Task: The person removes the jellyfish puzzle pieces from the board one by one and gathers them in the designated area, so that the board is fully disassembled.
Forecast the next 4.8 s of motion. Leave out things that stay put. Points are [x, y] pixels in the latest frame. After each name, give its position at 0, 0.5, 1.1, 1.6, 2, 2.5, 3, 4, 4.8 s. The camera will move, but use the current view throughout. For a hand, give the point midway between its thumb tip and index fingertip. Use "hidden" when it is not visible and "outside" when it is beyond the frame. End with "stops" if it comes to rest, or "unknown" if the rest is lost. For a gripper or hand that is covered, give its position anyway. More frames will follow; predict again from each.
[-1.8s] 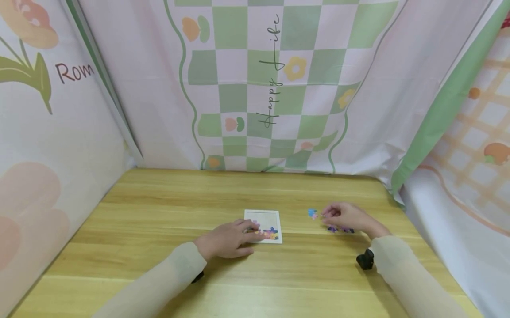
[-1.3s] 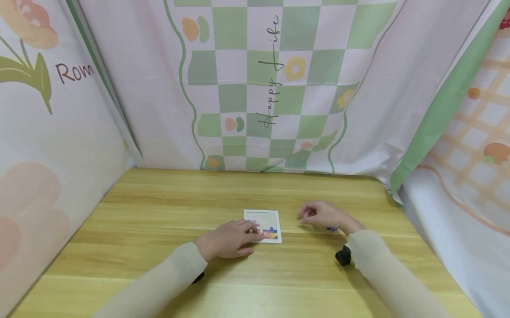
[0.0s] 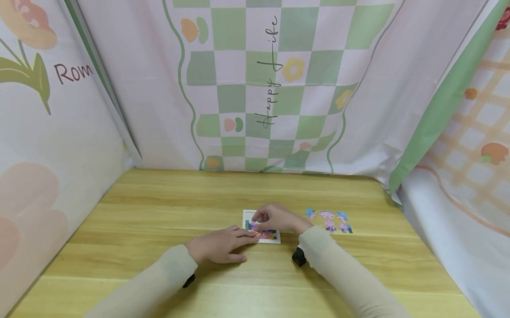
green and pink puzzle piece: [251, 225] [252, 225] [251, 224] [251, 224] [260, 221] [286, 220] [308, 222] [312, 224] [312, 226]
right hand: [264, 226] [264, 226] [264, 223] [262, 221] [271, 218] [297, 217] [321, 220] stops

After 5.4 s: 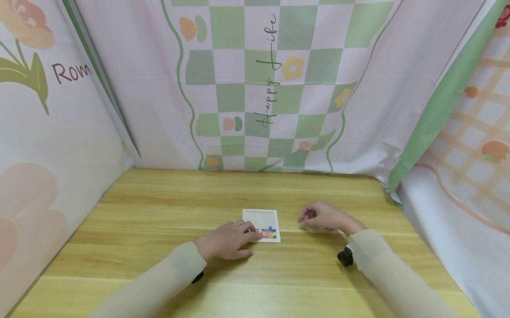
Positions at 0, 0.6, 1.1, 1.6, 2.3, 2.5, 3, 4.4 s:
blue and orange corner puzzle piece: [271, 232] [271, 232] [271, 232] [271, 233] [271, 232] [272, 231] [284, 229] [349, 238]
right hand: [311, 222] [289, 228] [282, 232] [282, 232] [281, 231] [282, 230] [294, 227] [360, 235]

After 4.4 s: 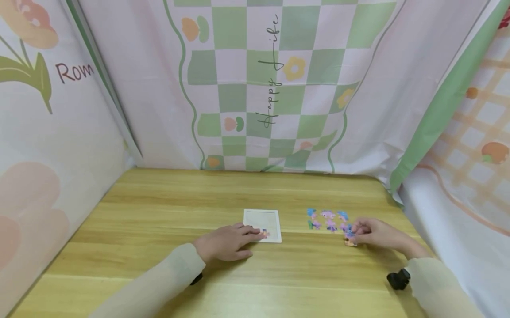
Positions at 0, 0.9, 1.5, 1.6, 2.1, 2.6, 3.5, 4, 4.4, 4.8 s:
right hand: [362, 236] [363, 238] [363, 236] [364, 235] [350, 228] [318, 226] [276, 233] stops

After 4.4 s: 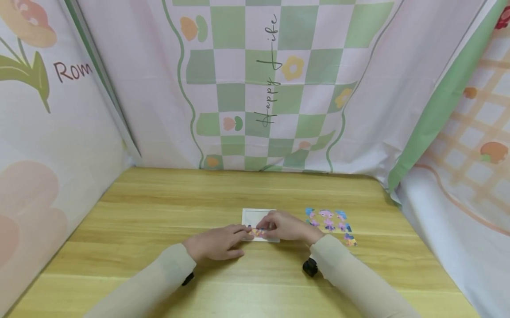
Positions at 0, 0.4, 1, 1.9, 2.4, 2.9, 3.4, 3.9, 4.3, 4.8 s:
pink and orange edge puzzle piece: [261, 233] [260, 232] [260, 232] [297, 231] [322, 236] [331, 238] stops
right hand: [270, 233] [270, 232] [269, 231] [307, 229] [334, 233] [343, 236] stops

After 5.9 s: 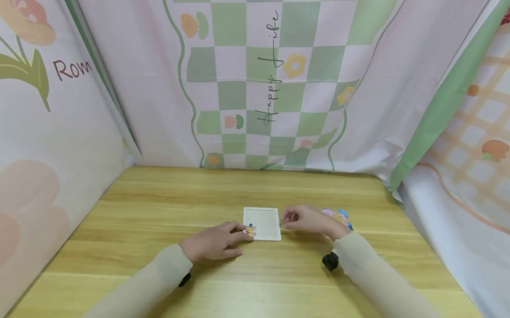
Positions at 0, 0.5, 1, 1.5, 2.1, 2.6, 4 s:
orange corner puzzle piece with dark tab: [250, 231] [250, 231] [250, 231] [250, 230] [251, 230] [263, 229] [318, 236]
right hand: [293, 225] [268, 227] [263, 229] [263, 229] [261, 226] [273, 226] [328, 232]

